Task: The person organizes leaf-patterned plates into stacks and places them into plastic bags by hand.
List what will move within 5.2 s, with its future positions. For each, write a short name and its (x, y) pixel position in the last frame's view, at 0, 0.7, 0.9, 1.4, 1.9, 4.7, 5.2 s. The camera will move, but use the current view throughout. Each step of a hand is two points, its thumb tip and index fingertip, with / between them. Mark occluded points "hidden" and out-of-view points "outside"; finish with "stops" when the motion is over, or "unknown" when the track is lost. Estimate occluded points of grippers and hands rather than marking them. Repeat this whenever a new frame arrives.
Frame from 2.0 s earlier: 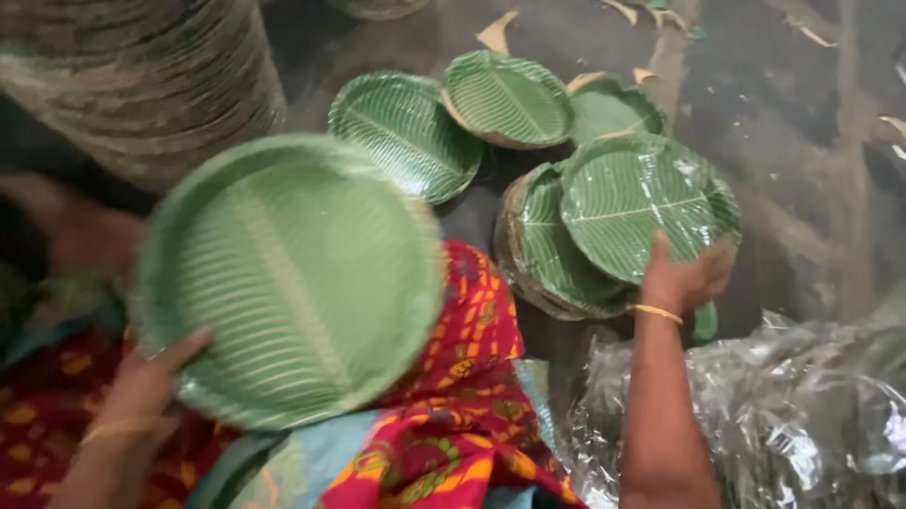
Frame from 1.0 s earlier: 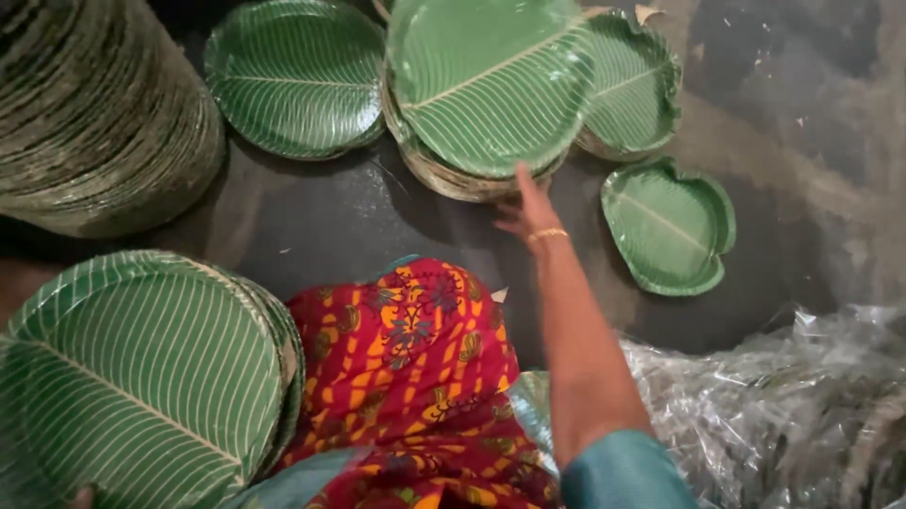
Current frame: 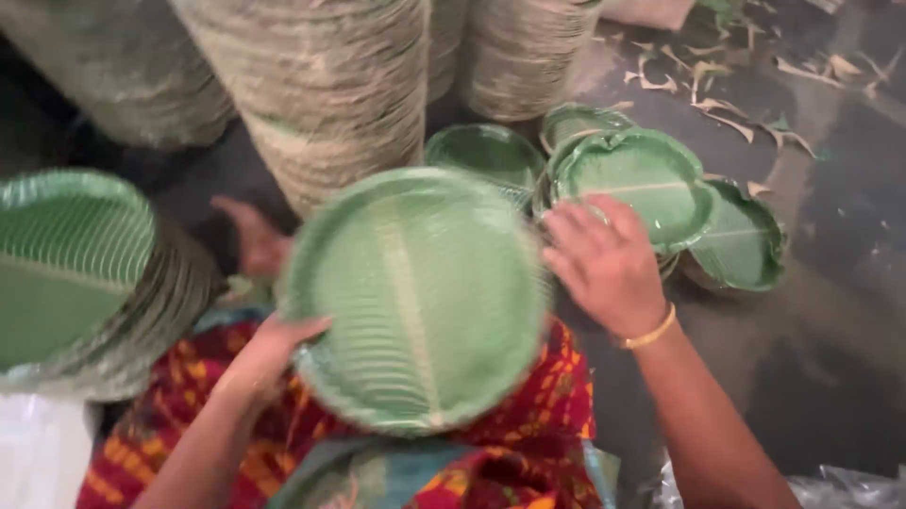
stack of green leaf-patterned plates: (415, 300) (491, 359) (472, 399) (498, 390) (496, 388) hidden hidden
left hand: (326, 319)/(335, 303) (506, 354)/(487, 314) (486, 345)/(486, 333) (513, 344)/(504, 329) (515, 328)/(495, 318) outside outside
right hand: (548, 253)/(551, 213) (528, 323)/(539, 281) (516, 366)/(522, 304) (518, 358)/(519, 309) (519, 349)/(525, 303) unknown

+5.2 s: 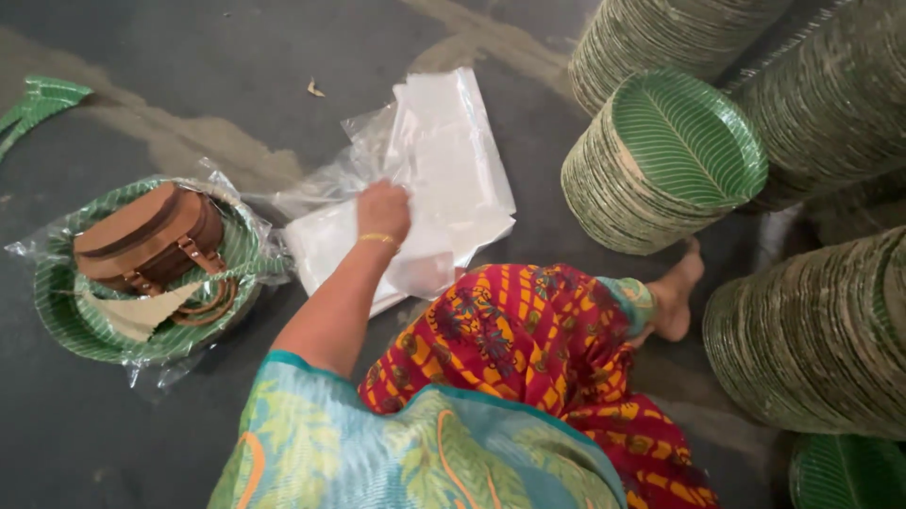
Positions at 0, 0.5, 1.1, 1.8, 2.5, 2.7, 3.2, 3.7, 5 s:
clear plastic bag: (347, 177) (601, 346) (617, 385) outside outside outside (736, 507) (660, 388) (757, 500)
left hand: (404, 201)/(404, 205) (591, 456)/(607, 424) (616, 436)/(623, 426) (664, 472)/(676, 462) outside (696, 508)/(699, 500) (689, 478)/(685, 470) (768, 268)/(754, 263) (730, 497)/(765, 500)

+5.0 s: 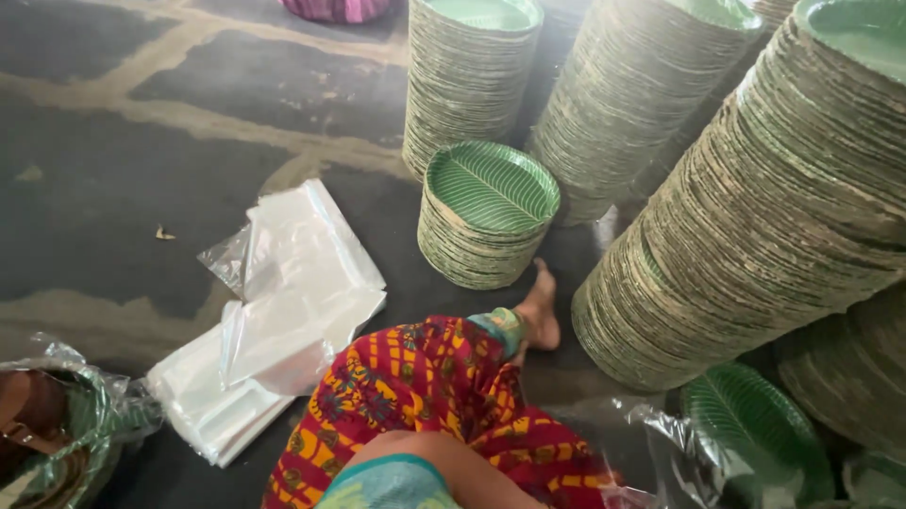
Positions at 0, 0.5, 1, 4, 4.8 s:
clear plastic bag: (651, 452) outside outside hidden hidden
left hand: (632, 460)/(658, 450) outside outside unknown

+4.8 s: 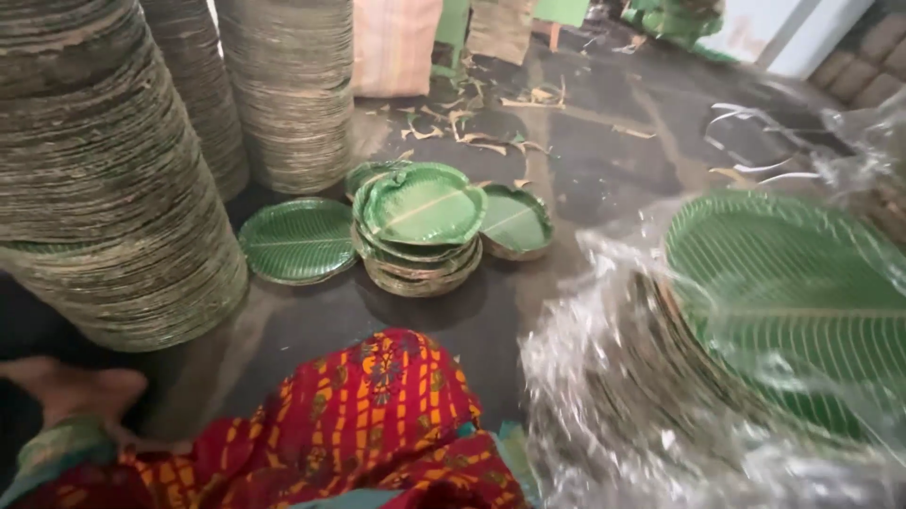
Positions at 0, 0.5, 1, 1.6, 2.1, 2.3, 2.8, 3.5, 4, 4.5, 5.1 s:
stack of green leaf-patterned plates: (732, 231) (685, 200) hidden hidden hidden hidden hidden hidden hidden hidden hidden
bent green plate: (423, 206) (423, 206) (423, 206) (423, 206) (423, 206) (423, 206) (423, 206) (423, 206) (423, 206) (423, 206) (330, 292)
clear plastic bag: (712, 228) (670, 201) hidden hidden hidden hidden hidden hidden hidden hidden hidden
small stack of green plates: (300, 240) (300, 240) (300, 240) (300, 240) (320, 237) (317, 228) (315, 238) (326, 246) stops
few green leaf-patterned plates: hidden hidden hidden hidden hidden hidden hidden (256, 426) (237, 446) (214, 505) (236, 480)

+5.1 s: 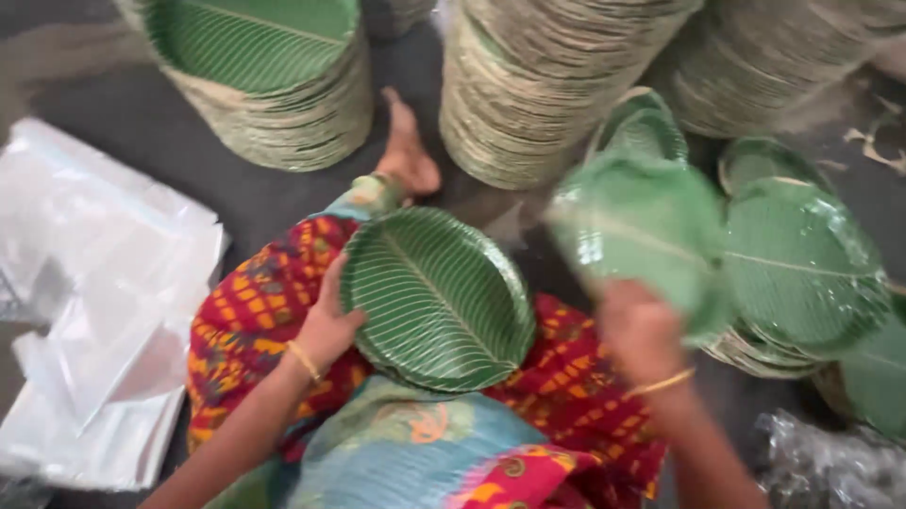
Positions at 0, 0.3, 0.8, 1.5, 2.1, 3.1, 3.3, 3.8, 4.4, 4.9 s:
bent green plate: (640, 243) (427, 294) (647, 401) (630, 397) (678, 440) (639, 427) (669, 452) (630, 429) (636, 391) (544, 347)
few green leaf-patterned plates: (436, 300) (428, 303) (642, 397) (629, 402) (673, 440) (637, 431) (666, 455) (628, 432) (643, 398) (552, 355)
left hand: (361, 313)/(341, 255) (365, 291)/(349, 262) (573, 389)/(568, 317) (577, 304)/(584, 296) (577, 428)/(581, 381) (563, 370)/(579, 333) (577, 439)/(582, 384) (559, 355)/(559, 335) (587, 357)/(621, 279) (556, 276)/(542, 262)
right hand: (605, 304)/(600, 293) (438, 392)/(431, 375) (592, 416)/(620, 374) (573, 434)/(603, 387) (577, 426)/(603, 384) (575, 452)/(585, 403) (599, 391)/(634, 363) (567, 435)/(581, 396) (747, 413)/(758, 423) (656, 341)/(676, 333)

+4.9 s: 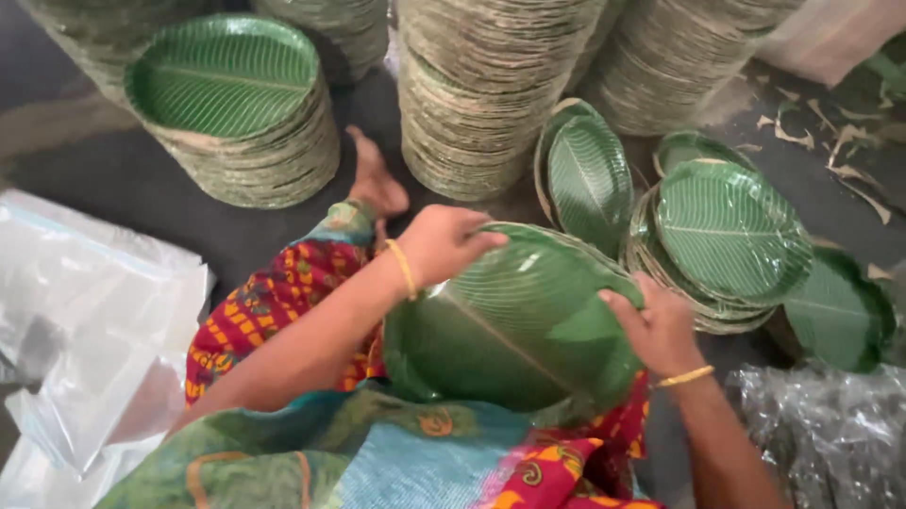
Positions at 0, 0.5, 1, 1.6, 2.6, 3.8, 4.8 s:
bent green plate: (512, 322) (421, 308) (432, 286) (412, 271) hidden hidden hidden
few green leaf-patterned plates: (515, 322) (422, 311) (434, 289) (413, 273) (419, 279) (602, 354) hidden
green leaf-patterned plates: hidden hidden hidden (189, 84) (419, 268) (617, 355) hidden
left hand: (505, 246)/(495, 239) (322, 281)/(329, 291) (351, 273)/(359, 281) (359, 273)/(368, 282) (356, 273)/(358, 275) (548, 294)/(548, 295) unknown
right hand: (607, 299)/(624, 291) (511, 315)/(517, 318) (431, 204)/(434, 178) (253, 150)/(242, 138) (390, 337)/(386, 324) (579, 361)/(604, 320) unknown

